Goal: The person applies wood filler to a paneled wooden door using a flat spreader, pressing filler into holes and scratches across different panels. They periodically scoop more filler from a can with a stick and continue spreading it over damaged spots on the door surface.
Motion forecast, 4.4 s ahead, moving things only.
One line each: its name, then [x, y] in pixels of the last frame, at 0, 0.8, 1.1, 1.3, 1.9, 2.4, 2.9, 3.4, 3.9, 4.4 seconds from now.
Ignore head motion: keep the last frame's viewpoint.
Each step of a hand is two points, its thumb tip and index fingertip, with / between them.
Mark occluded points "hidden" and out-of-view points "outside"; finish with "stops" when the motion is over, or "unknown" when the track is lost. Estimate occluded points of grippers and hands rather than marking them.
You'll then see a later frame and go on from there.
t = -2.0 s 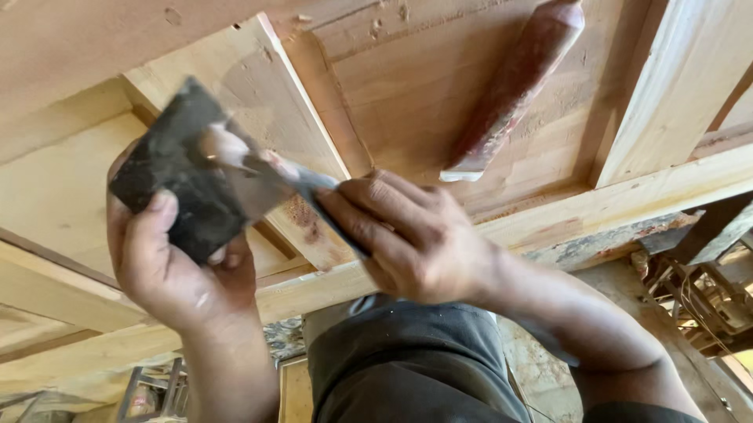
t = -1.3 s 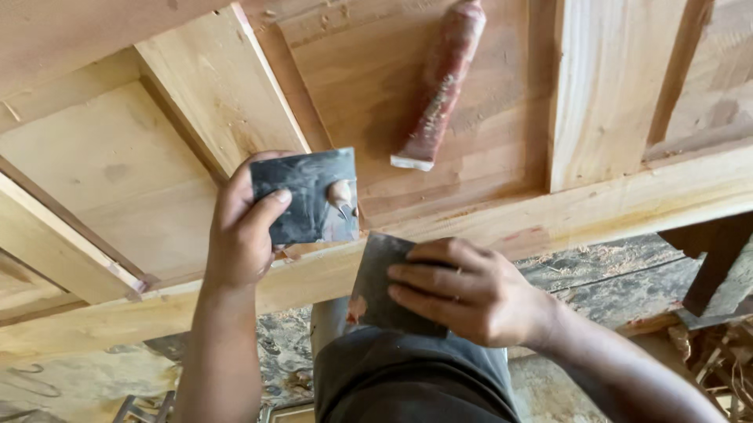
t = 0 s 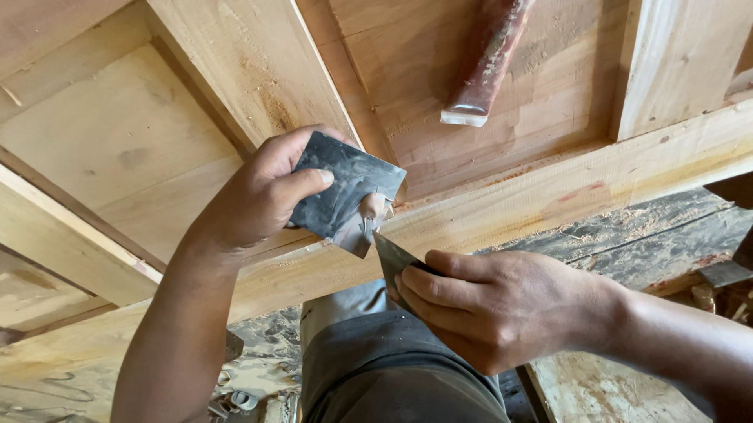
dark metal scraper plate with filler blob: [346, 193] [342, 215] [334, 208] [291, 185] [287, 212] [275, 208] [273, 211] stops
dark flat metal spreader: [407, 273] [403, 272] [410, 265] [419, 270] [431, 198] [409, 213] [411, 195] [411, 207] [407, 200] [436, 212]
left hand: [324, 180]/[352, 163] [331, 202]/[360, 188] [317, 195]/[347, 182] [267, 176]/[289, 148] [263, 205]/[284, 175] [247, 201]/[267, 171] [245, 206]/[263, 176] [255, 205]/[273, 173] stops
right hand: [450, 317]/[411, 294] [447, 317]/[391, 284] [446, 313]/[406, 284] [435, 279]/[427, 258] [440, 210]/[438, 206] [415, 224]/[413, 221] [426, 202]/[421, 194] [417, 219]/[417, 213] [421, 213]/[414, 200] [449, 224]/[444, 215]

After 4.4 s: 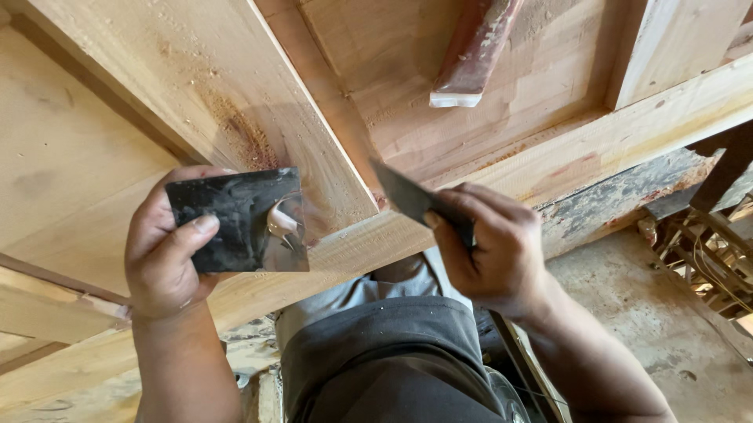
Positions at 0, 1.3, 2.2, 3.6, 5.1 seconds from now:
dark metal scraper plate with filler blob: [239, 221] [230, 235] [234, 234] [409, 169] outside
dark flat metal spreader: [421, 202] [377, 265] [364, 268] [563, 217] outside
left hand: [209, 222]/[224, 180] [197, 243]/[209, 200] [200, 242]/[212, 200] [381, 180]/[380, 133] outside
right hand: [437, 214]/[430, 205] [388, 283]/[367, 256] [362, 298]/[344, 277] [562, 220]/[567, 201] outside

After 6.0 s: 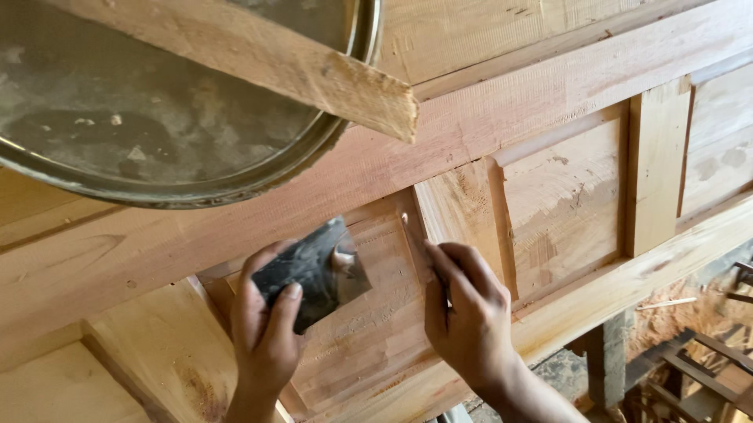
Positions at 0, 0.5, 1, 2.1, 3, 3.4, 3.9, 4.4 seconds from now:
dark metal scraper plate with filler blob: [311, 275] [299, 304] [297, 322] [304, 319] [334, 307] [382, 300] [362, 333] [379, 294]
dark flat metal spreader: [428, 256] [429, 225] [442, 229] [432, 227] [463, 291] [437, 338] [449, 185] [451, 324]
left hand: [296, 291]/[291, 246] [280, 316]/[280, 273] [280, 334]/[286, 290] [289, 333]/[292, 286] [316, 315]/[310, 271] [365, 299]/[370, 266] [347, 344]/[336, 310] [363, 302]/[354, 272]
right hand: [435, 266]/[427, 238] [436, 226]/[433, 202] [452, 237]/[449, 205] [439, 234]/[433, 202] [470, 294]/[462, 273] [431, 345]/[427, 335] [459, 180]/[436, 177] [467, 333]/[450, 310]

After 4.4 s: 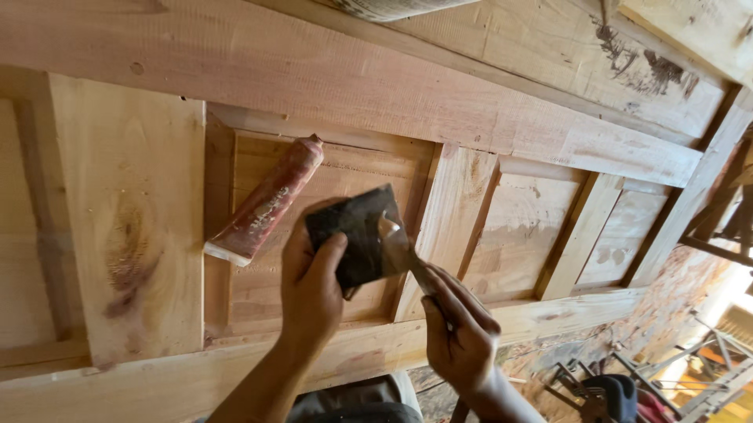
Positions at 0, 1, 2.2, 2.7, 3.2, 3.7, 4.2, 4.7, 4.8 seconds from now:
dark metal scraper plate with filler blob: [359, 236] [301, 226] [299, 225] [298, 224] [309, 223] [327, 226] [380, 272] [367, 331] [368, 337]
dark flat metal spreader: [425, 280] [447, 195] [443, 192] [450, 187] [440, 194] [434, 257] [456, 306] [454, 325] [449, 336]
left hand: [341, 237]/[343, 207] [281, 234]/[297, 185] [280, 235]/[294, 190] [279, 232]/[291, 190] [291, 228]/[305, 183] [309, 227]/[323, 174] [358, 267]/[367, 231] [352, 325]/[361, 307] [352, 329]/[362, 311]
right hand: [434, 293]/[431, 266] [449, 198]/[448, 183] [447, 198]/[448, 174] [453, 193]/[463, 168] [442, 199]/[451, 171] [437, 255]/[438, 239] [464, 299]/[455, 280] [462, 327]/[451, 321] [459, 337]/[446, 333]

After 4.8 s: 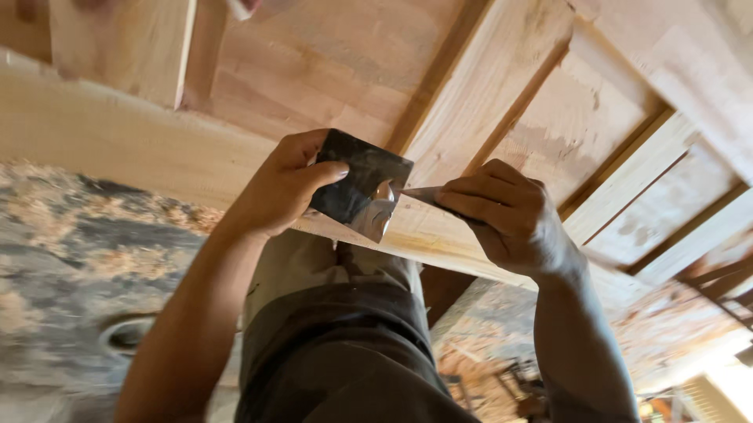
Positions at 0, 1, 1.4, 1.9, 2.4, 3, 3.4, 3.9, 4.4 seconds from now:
dark metal scraper plate with filler blob: [359, 184] [282, 164] [308, 201] [305, 198] [319, 196] [316, 198] [361, 200] [293, 186] [296, 200]
dark flat metal spreader: [447, 202] [412, 170] [400, 176] [413, 172] [412, 181] [412, 179] [411, 207] [422, 208] [416, 218]
left hand: [345, 167]/[361, 156] [261, 165]/[267, 151] [288, 206]/[292, 184] [287, 203]/[291, 180] [301, 199]/[308, 181] [300, 202]/[305, 182] [344, 197]/[353, 181] [280, 190]/[281, 171] [283, 201]/[286, 179]
right hand: [457, 210]/[446, 194] [422, 165]/[392, 170] [423, 160]/[377, 170] [428, 163]/[397, 173] [427, 185]/[401, 185] [435, 193]/[409, 189] [425, 215]/[407, 202] [432, 208]/[420, 195] [423, 223]/[408, 202]

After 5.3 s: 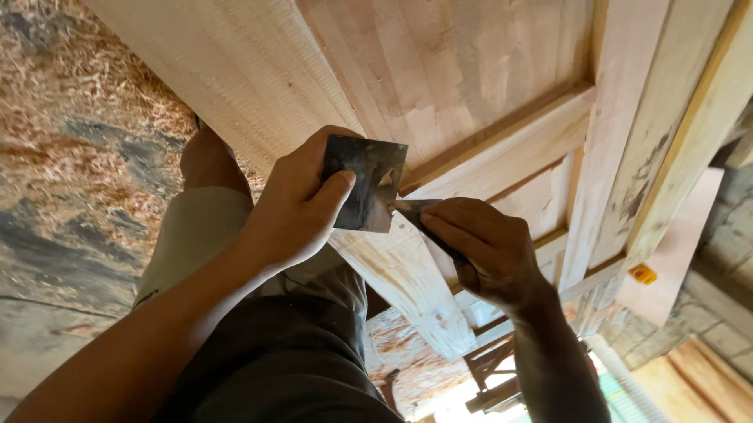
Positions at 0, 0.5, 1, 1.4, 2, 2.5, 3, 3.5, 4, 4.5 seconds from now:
dark metal scraper plate with filler blob: [362, 183] [326, 165] [323, 175] [331, 174] [385, 199] [432, 214] [499, 181] [526, 191] [618, 46] [608, 57]
dark flat metal spreader: [433, 223] [434, 193] [426, 201] [434, 200] [446, 259] [391, 287] [444, 260] [483, 245] [515, 188] [518, 172]
left hand: [348, 174]/[359, 154] [308, 169]/[310, 139] [308, 176]/[310, 143] [315, 174]/[321, 147] [363, 193]/[368, 166] [426, 203]/[441, 187] [518, 162]/[516, 159] [540, 178]/[534, 176] [636, 39]/[646, 13] [627, 56]/[633, 26]
right hand: [445, 230]/[430, 215] [441, 188]/[407, 183] [451, 207]/[415, 191] [448, 214]/[416, 198] [445, 260]/[445, 240] [391, 305]/[399, 288] [452, 262]/[450, 250] [489, 246]/[483, 238] [511, 196]/[515, 188] [517, 179]/[518, 171]

